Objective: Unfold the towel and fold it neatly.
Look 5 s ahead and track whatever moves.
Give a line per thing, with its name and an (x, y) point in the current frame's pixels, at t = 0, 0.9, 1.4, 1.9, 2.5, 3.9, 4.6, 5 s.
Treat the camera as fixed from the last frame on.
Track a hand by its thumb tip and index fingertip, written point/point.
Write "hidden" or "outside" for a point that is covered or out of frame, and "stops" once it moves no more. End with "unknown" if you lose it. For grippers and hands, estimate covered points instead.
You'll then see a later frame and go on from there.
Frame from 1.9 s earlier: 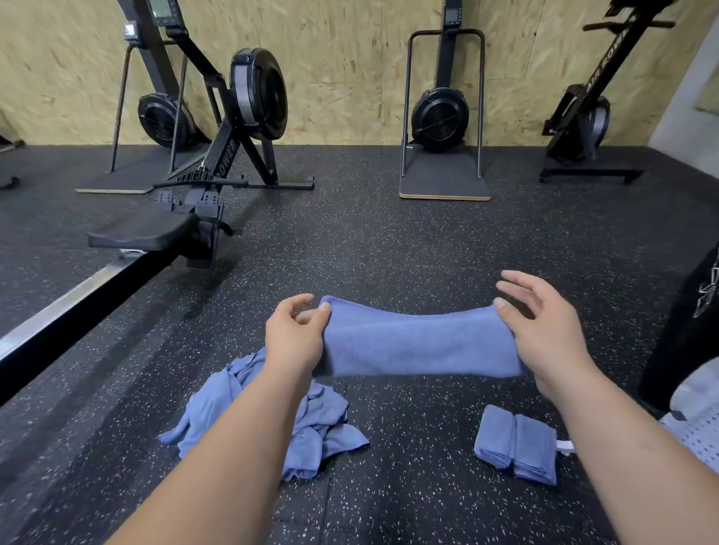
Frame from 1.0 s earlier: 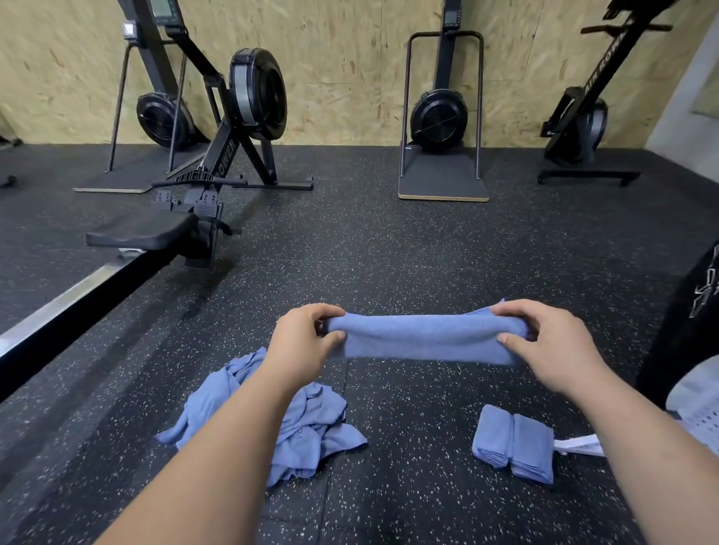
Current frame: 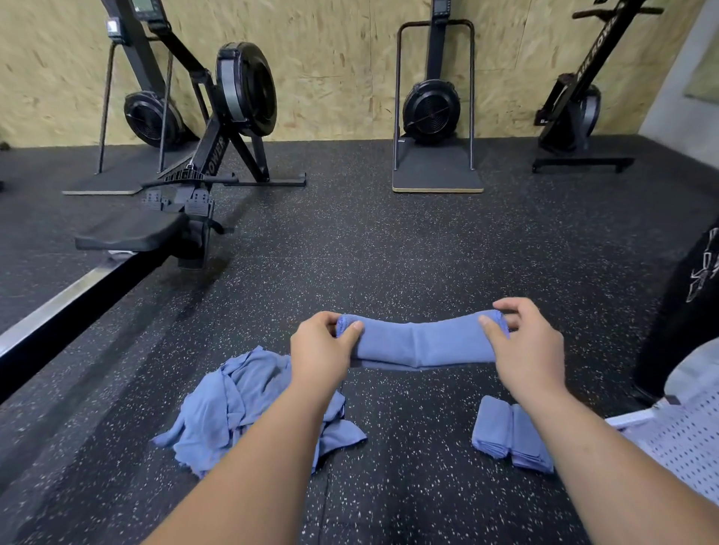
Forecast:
blue microfiber towel: (419, 344) (466, 345) (469, 421) (465, 409) (465, 414) stops
left hand: (356, 322)/(347, 324) (446, 346)/(436, 345) (458, 423)/(456, 396) (451, 417)/(458, 396) (457, 423)/(459, 399) (254, 485)/(237, 448) (230, 464)/(218, 433) (237, 436)/(224, 404)
right hand: (486, 317)/(495, 308) (479, 351)/(491, 325) (478, 422)/(487, 396) (474, 416)/(481, 400) (475, 425)/(477, 406) (310, 440)/(310, 404) (263, 450)/(260, 418) (253, 396)/(247, 392)

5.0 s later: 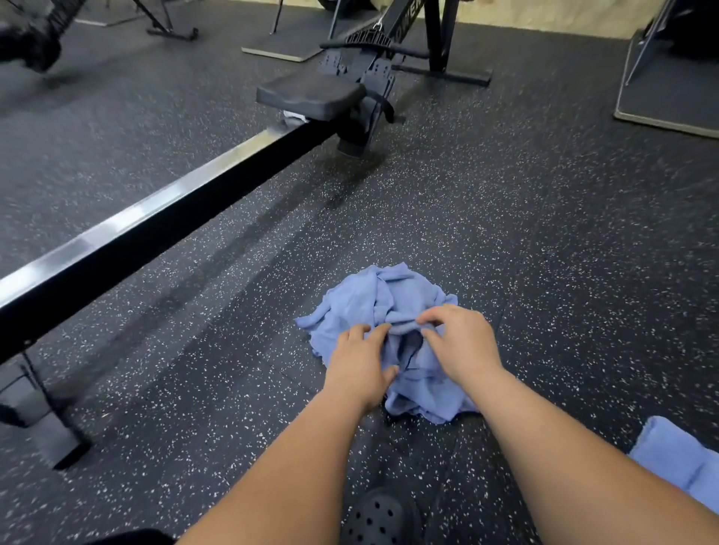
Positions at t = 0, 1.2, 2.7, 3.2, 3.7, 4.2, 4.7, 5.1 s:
blue microfiber towel with logo: (416, 354) (572, 421) (677, 358) (614, 403) (687, 367) (607, 409) (682, 371) (682, 361)
left hand: (396, 365)/(386, 322) outside outside outside outside outside outside (671, 300)/(680, 309)
right hand: (425, 330)/(418, 322) outside outside outside outside outside outside outside

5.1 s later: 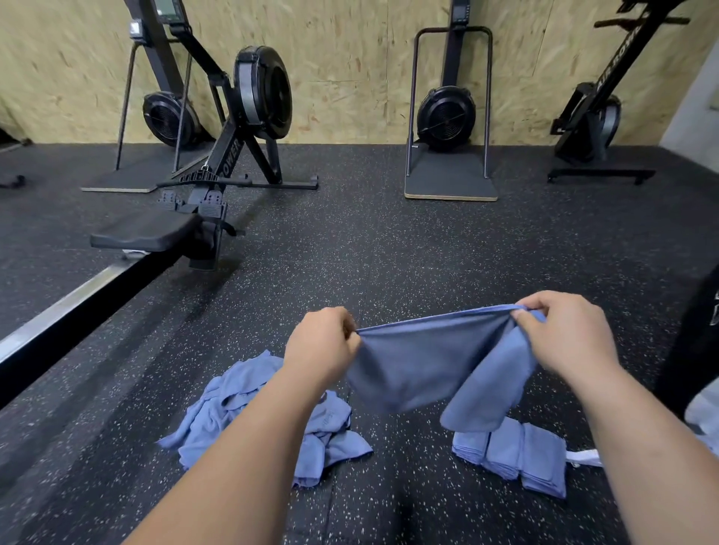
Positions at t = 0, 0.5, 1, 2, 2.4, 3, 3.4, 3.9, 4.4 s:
blue microfiber towel with logo: (444, 360) (398, 399) (427, 393) (427, 398) (417, 377) (409, 350) (418, 350) (429, 342) (441, 340)
left hand: (349, 336)/(354, 340) (395, 325)/(401, 319) (414, 331)/(412, 312) (422, 339)/(418, 339) (360, 297)/(360, 303) (315, 289)/(317, 291) (321, 296)/(322, 297) (321, 298)/(322, 301) (338, 305)/(337, 308)
right hand: (519, 310)/(516, 313) (456, 338)/(436, 330) (425, 338)/(434, 339) (431, 344)/(432, 343) (468, 342)/(480, 339) (506, 324)/(505, 325) (529, 315)/(529, 311) (539, 294)/(540, 281) (553, 286)/(550, 284)

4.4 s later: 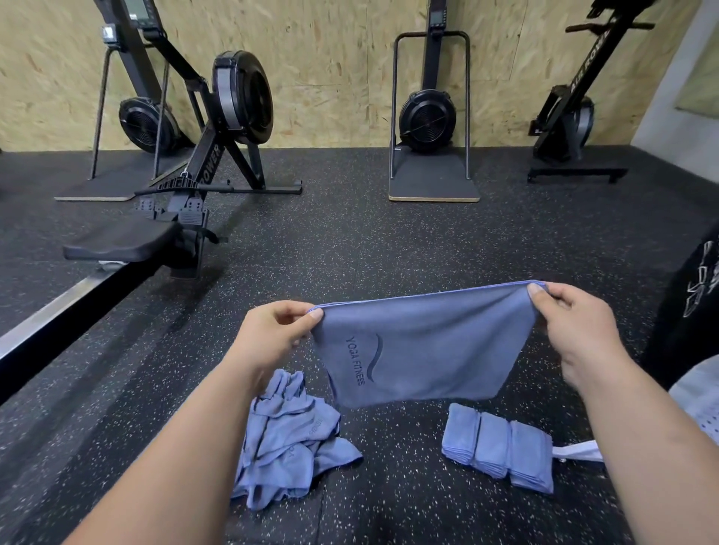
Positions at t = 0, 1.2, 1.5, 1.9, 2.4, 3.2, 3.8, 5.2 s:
blue microfiber towel with logo: (425, 344) (410, 393) (401, 385) (405, 388) (419, 360) (397, 361) (398, 367) (378, 347)
left hand: (320, 312)/(319, 315) (381, 312)/(382, 318) (396, 319)/(399, 319) (388, 318)/(410, 313) (381, 345)/(384, 325) (344, 324)/(342, 322) (344, 305)/(345, 306) (319, 296)/(321, 295)
right hand: (531, 286)/(529, 284) (425, 306)/(424, 310) (411, 319)/(407, 315) (401, 325)/(403, 309) (427, 301)/(427, 297) (440, 328)/(444, 328) (454, 314)/(452, 315) (438, 389)/(448, 381)

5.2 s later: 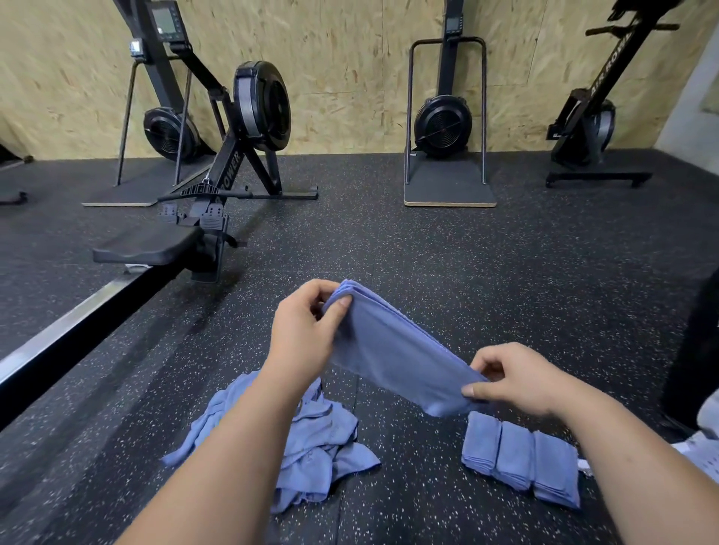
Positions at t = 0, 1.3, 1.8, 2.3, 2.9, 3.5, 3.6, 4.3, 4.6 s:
blue microfiber towel with logo: (402, 352) (437, 412) (415, 360) (401, 360) (425, 370) (442, 395) (442, 395) (436, 332) (431, 341)
left hand: (344, 299)/(346, 298) (431, 362)/(434, 339) (372, 311)/(380, 319) (359, 313)/(365, 317) (417, 337)/(414, 332) (425, 336)/(431, 342) (425, 337)/(430, 341) (333, 294)/(333, 319) (326, 286)/(331, 298)
right hand: (463, 395)/(473, 387) (437, 356)/(447, 337) (468, 340)/(467, 313) (474, 354)/(463, 352) (446, 349)/(444, 309) (453, 333)/(453, 318) (448, 339)/(446, 307) (531, 295)/(531, 296) (532, 291)/(530, 292)

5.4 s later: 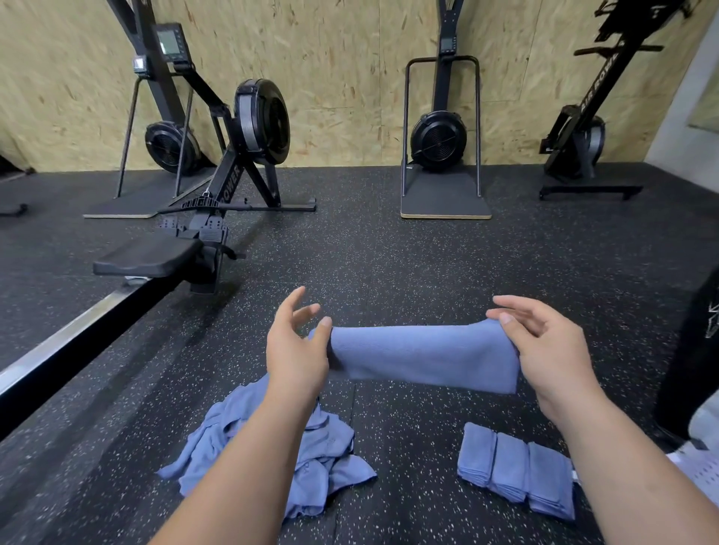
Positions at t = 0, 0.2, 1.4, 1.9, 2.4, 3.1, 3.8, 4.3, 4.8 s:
blue microfiber towel with logo: (425, 355) (423, 345) (435, 345) (433, 374) (435, 351) (492, 365) (484, 421) (450, 440) (446, 435)
left hand: (324, 318)/(303, 288) (327, 328)/(317, 288) (338, 307)/(323, 348) (355, 332)/(330, 366) (415, 335)/(412, 358) (469, 361)/(470, 376) (474, 426)/(466, 391) (440, 449)/(444, 431) (435, 444)/(442, 423)
right hand: (505, 319)/(496, 301) (488, 331)/(490, 300) (519, 312)/(535, 349) (502, 335)/(531, 371) (449, 345)/(454, 351) (529, 369)/(526, 351) (504, 429)/(499, 393) (465, 450)/(470, 430) (457, 452)/(460, 431)

